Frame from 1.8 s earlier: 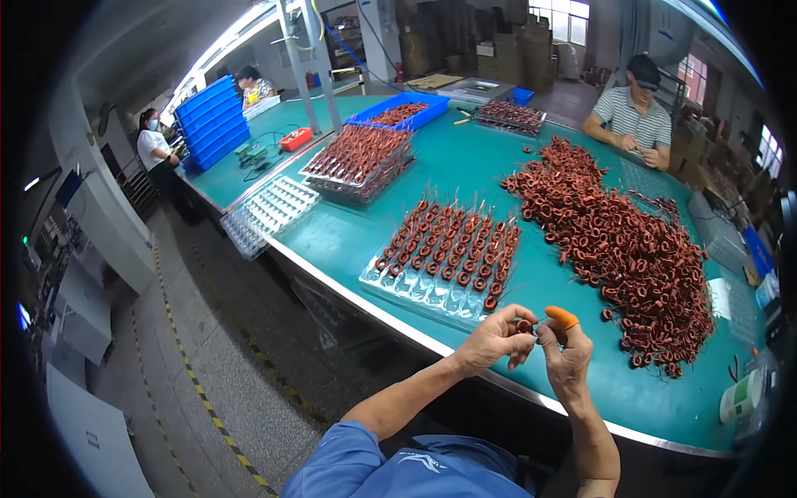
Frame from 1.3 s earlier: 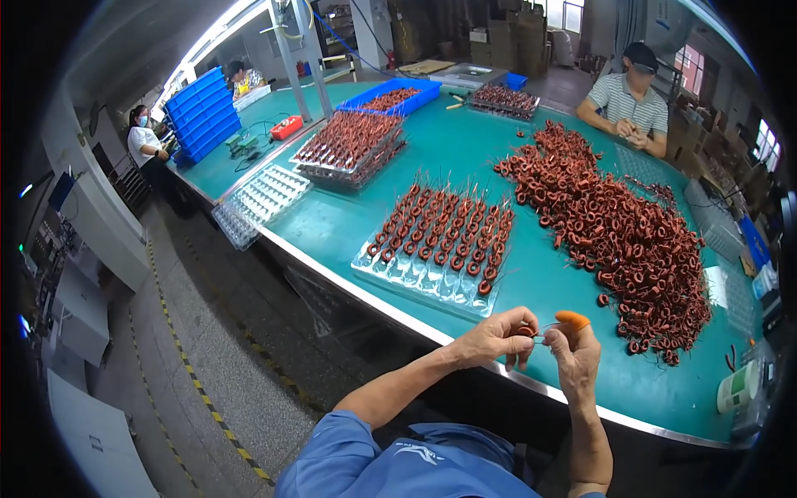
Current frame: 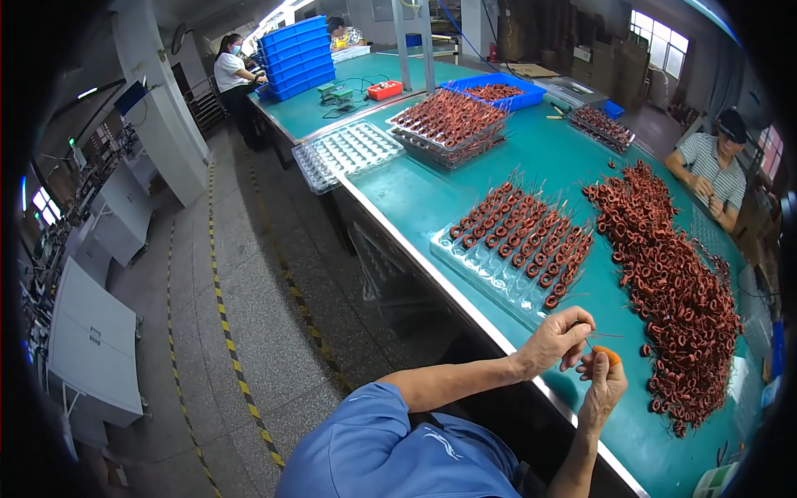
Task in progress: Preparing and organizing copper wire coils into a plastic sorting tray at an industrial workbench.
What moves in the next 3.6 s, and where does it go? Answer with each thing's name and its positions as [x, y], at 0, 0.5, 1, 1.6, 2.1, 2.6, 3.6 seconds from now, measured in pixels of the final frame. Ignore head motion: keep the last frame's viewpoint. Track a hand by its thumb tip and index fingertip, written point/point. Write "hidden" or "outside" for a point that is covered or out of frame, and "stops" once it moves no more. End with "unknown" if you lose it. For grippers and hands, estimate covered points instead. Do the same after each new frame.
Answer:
copper wire coil: [579, 334] [582, 339] [571, 363] [571, 366] [596, 363] [572, 373] [588, 364]
left hand: [588, 328]/[592, 330] [587, 353]/[597, 341] [579, 360]/[580, 371] [571, 376]/[578, 372] [595, 371]/[603, 356] [561, 381]/[576, 377] [585, 372]/[597, 359]
right hand: [606, 352]/[596, 348] [612, 357]/[593, 361] [611, 364]/[606, 365] [600, 380]/[599, 377] [614, 376]/[602, 374] [591, 376]/[582, 383] [602, 370]/[596, 375]

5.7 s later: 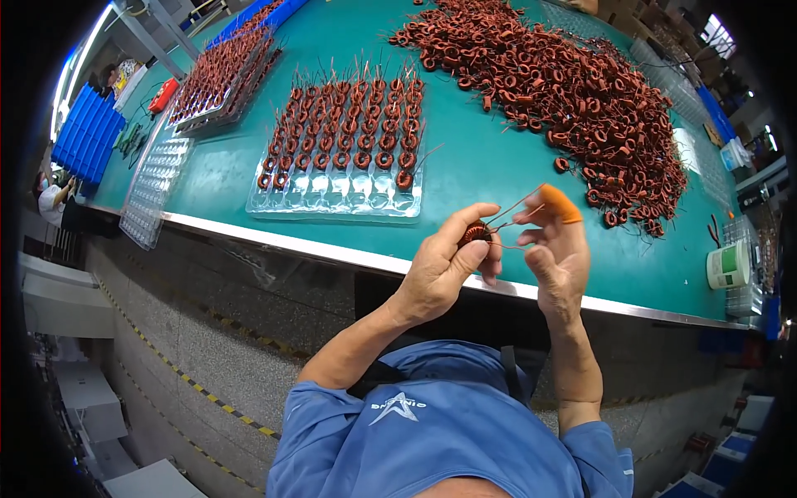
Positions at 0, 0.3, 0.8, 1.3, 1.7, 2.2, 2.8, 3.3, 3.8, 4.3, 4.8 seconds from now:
copper wire coil: [476, 235] [483, 248] [485, 237] [323, 207] [295, 171] [296, 181] stops
copper wire coil: hidden hidden hidden hidden hidden hidden [580, 103] [470, 200] [476, 216] [465, 213] [462, 217]
left hand: [483, 241]/[491, 206] [474, 237]/[500, 235] [479, 234]/[489, 230] [334, 204]/[342, 202] [300, 169]/[298, 165] [287, 176]/[286, 171] [402, 177]/[402, 153] [474, 199]/[488, 194] [476, 207]/[489, 212] [477, 210]/[479, 212] [479, 223]/[483, 200]
right hand: [525, 252]/[539, 189] [509, 259]/[510, 213] [512, 220]/[499, 220] [571, 207]/[555, 208] [555, 220]/[544, 224] [597, 90]/[607, 77] [569, 114]/[595, 74] [500, 189]/[517, 146] [506, 209]/[514, 204] [492, 225]/[503, 225] [519, 213]/[501, 206]

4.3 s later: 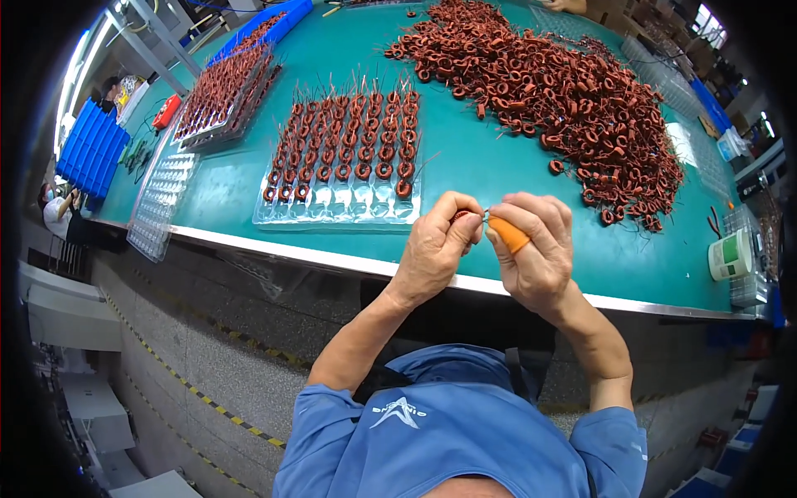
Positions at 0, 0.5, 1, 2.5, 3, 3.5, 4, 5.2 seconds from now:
copper wire coil: [464, 218] [462, 222] [472, 220] [507, 242] [476, 268] [474, 269] [480, 245] [303, 195]
left hand: [476, 215]/[478, 217] [478, 228]/[481, 205] [482, 226]/[485, 216] [503, 237]/[497, 226] [475, 283]/[478, 265] [464, 290]/[473, 277] [489, 258]/[483, 242] [305, 191]/[302, 186]
right hand: [490, 229]/[501, 227] [518, 216]/[501, 211] [522, 211]/[506, 221] [527, 242]/[510, 251] [490, 257]/[478, 267] [494, 264]/[488, 278] [505, 237]/[501, 247] [524, 210]/[514, 212]

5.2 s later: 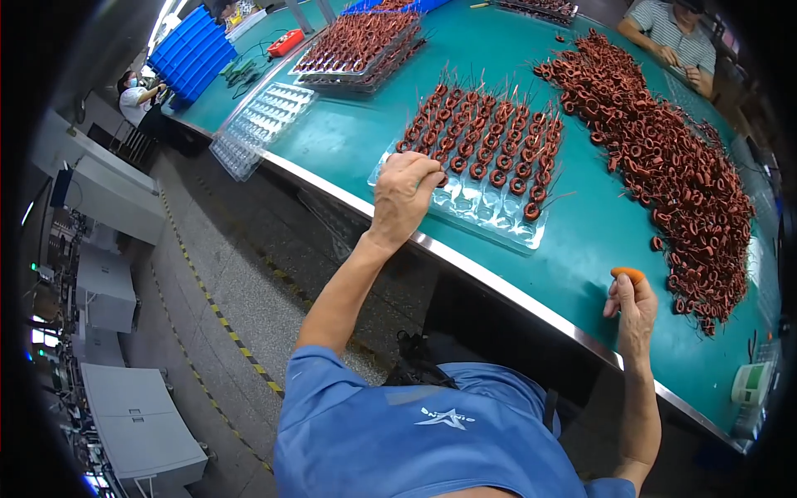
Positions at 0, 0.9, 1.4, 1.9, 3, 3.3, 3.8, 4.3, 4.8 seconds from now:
copper wire coil: hidden hidden [701, 144] [578, 233] [589, 254] [554, 246] [552, 259] [554, 262] [556, 270]
left hand: [439, 175]/[438, 170] [437, 170]/[435, 150] [427, 173]/[427, 155] [585, 247]/[588, 211] [589, 252]/[597, 257] [556, 250]/[569, 241] [562, 268]/[571, 247] [564, 271]/[572, 251] [563, 285]/[565, 259]
right hand: [624, 275]/[612, 273] [703, 152]/[707, 142] [698, 146]/[698, 140] [599, 227]/[608, 201] [618, 247]/[611, 251] [579, 240]/[589, 241] [591, 253]/[596, 237] [606, 281]/[589, 274] [605, 301]/[602, 274]

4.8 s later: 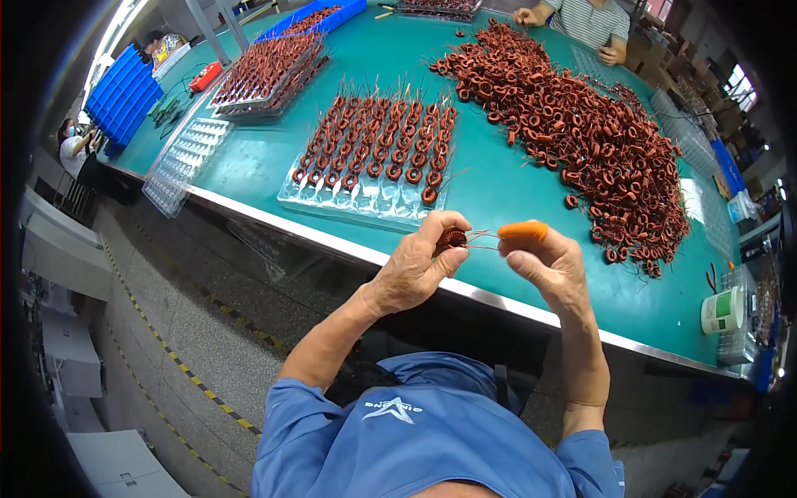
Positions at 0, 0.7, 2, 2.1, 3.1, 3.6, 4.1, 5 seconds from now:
copper wire coil: [452, 239] [450, 252] [480, 247] [483, 254] [483, 259] [474, 272] [466, 269] [450, 268]
left hand: [464, 252]/[462, 228] [461, 266]/[463, 244] [490, 251]/[493, 243] [495, 259]/[498, 247] [483, 265]/[493, 253] [471, 274]/[481, 267] [469, 270]/[477, 268] [457, 266]/[464, 267]
right hand: [508, 257]/[503, 233] [521, 235]/[498, 233] [530, 264]/[518, 273] [520, 266]/[506, 276] [511, 261]/[502, 266] [497, 269]/[494, 270] [489, 268]/[487, 274] [471, 266]/[486, 251]

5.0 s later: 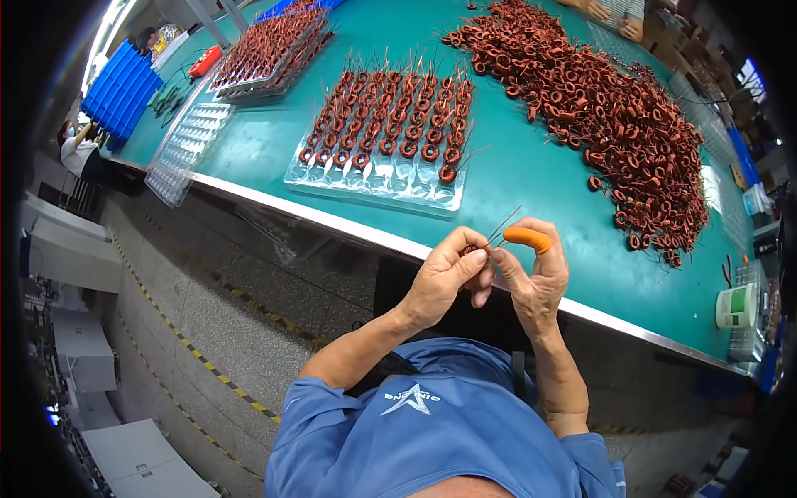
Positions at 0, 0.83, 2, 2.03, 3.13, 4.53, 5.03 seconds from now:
copper wire coil: [473, 254] [349, 176] [381, 163] stops
copper wire coil: hidden hidden hidden hidden [520, 204] [488, 194] [500, 208]
left hand: [479, 251]/[487, 251] [345, 172]/[342, 166] [378, 157]/[365, 130] [377, 156]/[364, 129] [525, 215]/[537, 199] [492, 190]/[500, 187] [517, 218]/[516, 196]
right hand: [495, 251]/[510, 236] [557, 255]/[545, 240] [674, 129]/[672, 121] [673, 127]/[672, 122] [568, 187]/[565, 162] [540, 169]/[521, 169] [538, 201]/[535, 200]

